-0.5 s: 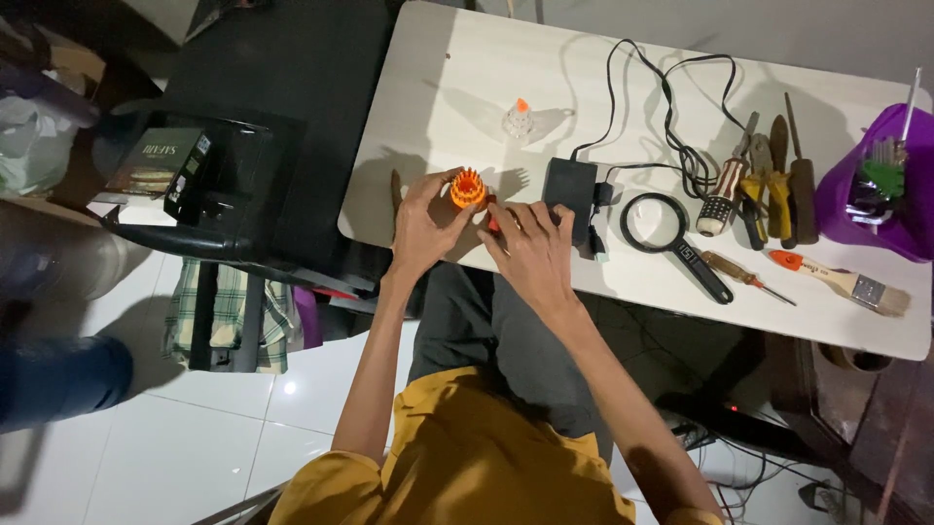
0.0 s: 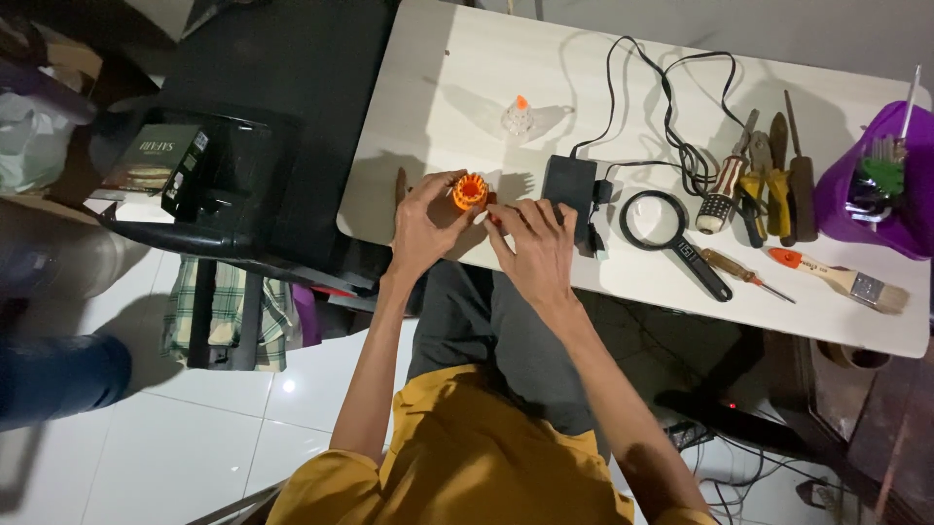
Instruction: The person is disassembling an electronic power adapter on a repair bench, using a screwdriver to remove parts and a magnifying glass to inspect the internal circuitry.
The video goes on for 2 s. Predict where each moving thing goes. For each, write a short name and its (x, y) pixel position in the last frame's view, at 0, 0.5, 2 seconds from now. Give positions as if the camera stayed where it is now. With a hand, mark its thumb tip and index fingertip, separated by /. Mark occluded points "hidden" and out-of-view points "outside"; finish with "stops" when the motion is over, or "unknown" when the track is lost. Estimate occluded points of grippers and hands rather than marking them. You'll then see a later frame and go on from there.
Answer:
right hand: (487, 221)/(490, 209) (485, 207)/(486, 208) (605, 221)/(599, 212)

